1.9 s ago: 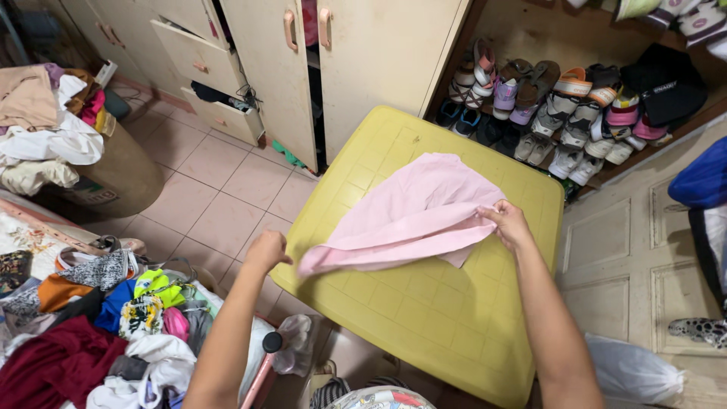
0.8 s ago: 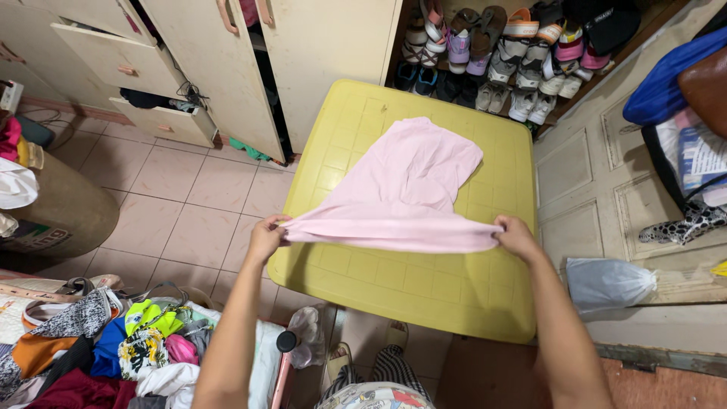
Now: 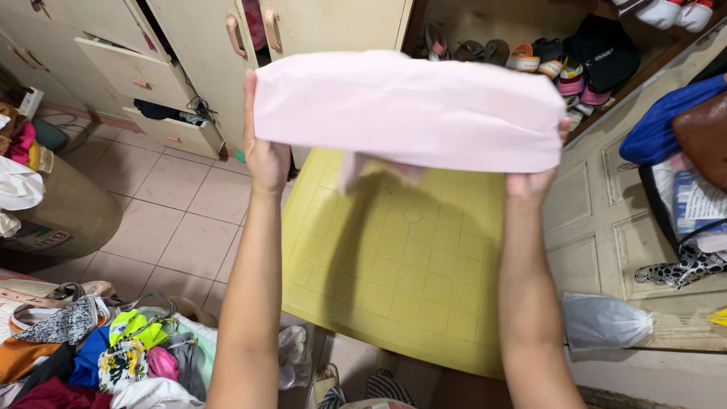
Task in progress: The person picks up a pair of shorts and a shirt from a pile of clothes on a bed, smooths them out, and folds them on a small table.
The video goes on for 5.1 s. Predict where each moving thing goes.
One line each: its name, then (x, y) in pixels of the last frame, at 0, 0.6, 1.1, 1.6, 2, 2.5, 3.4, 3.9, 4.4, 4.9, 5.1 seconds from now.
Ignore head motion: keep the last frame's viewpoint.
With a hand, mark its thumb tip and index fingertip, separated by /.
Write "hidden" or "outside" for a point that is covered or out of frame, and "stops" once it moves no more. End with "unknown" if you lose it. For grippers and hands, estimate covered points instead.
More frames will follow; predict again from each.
light pink cloth: (403, 114) (378, 218) (376, 227) (383, 224) (386, 222) (381, 212) (378, 223) (376, 223) (369, 236) (360, 245) (357, 244)
left hand: (266, 121)/(259, 92) (292, 289)/(302, 273) (299, 276)/(297, 265) (333, 190)/(330, 184) (335, 151)/(327, 142) (325, 129)/(319, 136) (310, 234)/(302, 227) (293, 281)/(268, 274) (274, 311)/(257, 285) (258, 319)/(267, 306) (246, 318)/(254, 302)
right hand: (554, 135)/(537, 114) (456, 293)/(457, 282) (440, 271)/(449, 265) (455, 182)/(455, 182) (453, 151)/(447, 145) (446, 150)/(446, 150) (441, 227)/(444, 227) (439, 304)/(446, 289) (461, 331)/(465, 321) (456, 345)/(444, 325) (462, 345)/(452, 327)

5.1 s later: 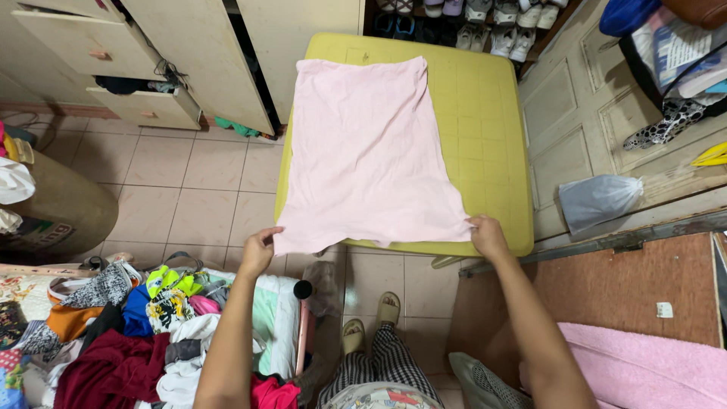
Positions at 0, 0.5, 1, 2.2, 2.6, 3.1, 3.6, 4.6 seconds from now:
light pink cloth: (367, 157) (365, 180) (371, 167) (362, 184) (359, 175) (345, 157) (344, 150) (360, 147)
left hand: (278, 245)/(282, 230) (264, 200)/(269, 201) (283, 138)/(285, 126) (299, 186)/(276, 199) (284, 173)/(275, 174) (290, 215)/(276, 218) (270, 219)/(269, 222) (221, 159)/(220, 149)
right hand: (478, 228)/(467, 215) (468, 194)/(465, 187) (447, 133)/(447, 126) (413, 145)/(420, 140) (413, 151)/(421, 145) (423, 175)/(432, 175) (441, 149)/(441, 151) (468, 61)/(462, 55)

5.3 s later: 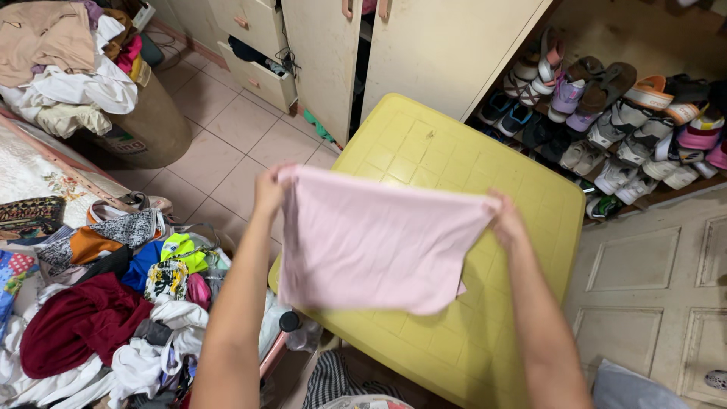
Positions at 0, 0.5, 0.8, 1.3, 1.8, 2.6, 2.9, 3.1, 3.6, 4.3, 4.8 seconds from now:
light pink cloth: (377, 243) (405, 197) (398, 243) (404, 254) (402, 270) (411, 196) (403, 234) (405, 233) (404, 246) stops
left hand: (294, 182)/(293, 167) (292, 217)/(295, 214) (304, 310)/(314, 305) (337, 285)/(333, 273) (321, 310)/(317, 304) (324, 240)/(315, 223) (321, 279)/(309, 258) (319, 247)/(310, 232) (336, 209)/(338, 196) (326, 220)/(322, 191) (323, 266)/(297, 243)
right hand: (484, 204)/(488, 189) (515, 233)/(514, 220) (492, 295)/(481, 286) (486, 274)/(479, 267) (480, 307)/(481, 302) (491, 245)/(496, 229) (476, 280)/(488, 257) (477, 252)/(495, 236) (480, 218)/(480, 210) (478, 217)/(476, 203) (475, 274)/(493, 279)

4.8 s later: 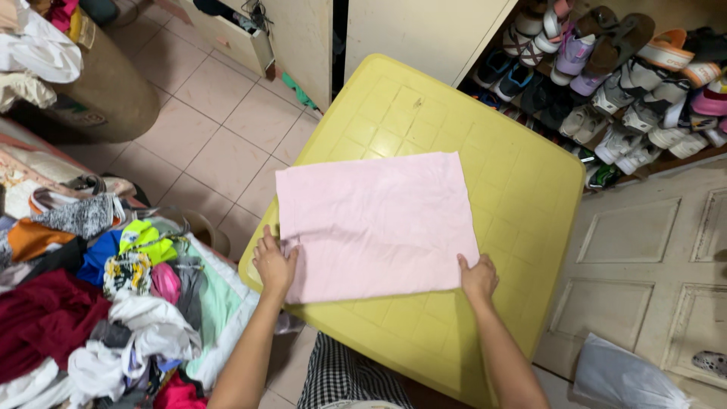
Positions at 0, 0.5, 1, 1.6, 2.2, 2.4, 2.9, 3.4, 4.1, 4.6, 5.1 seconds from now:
light pink cloth: (378, 228) (376, 231) (342, 230) (325, 237) (321, 245) (325, 249) (325, 245) (325, 245) (328, 252) (329, 251) (321, 249)
left hand: (296, 251)/(265, 227) (297, 284)/(258, 256) (291, 287)/(274, 265) (293, 291)/(278, 278) (280, 303)/(274, 289) (285, 310)/(279, 295) (297, 198)/(299, 187) (278, 176)/(277, 175) (353, 190)/(354, 190) (355, 175)/(351, 173) (295, 180)/(292, 176)
right hand: (459, 255)/(478, 259) (457, 269)/(464, 266) (378, 225)/(393, 207) (314, 314)/(311, 289) (384, 299)/(373, 293) (371, 314)/(367, 302) (360, 236)/(361, 221) (342, 236)/(360, 208) (347, 239)/(364, 213) (348, 239)/(366, 213) (351, 186)/(354, 162)

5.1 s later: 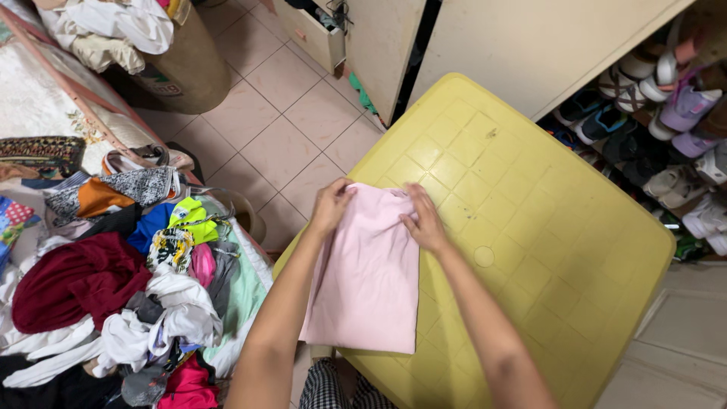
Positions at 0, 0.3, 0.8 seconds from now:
left hand: (353, 192)/(350, 187) (333, 200)/(328, 196) (365, 195)/(372, 184)
right hand: (410, 209)/(417, 185) (412, 219)/(416, 207) (419, 211)/(429, 207)

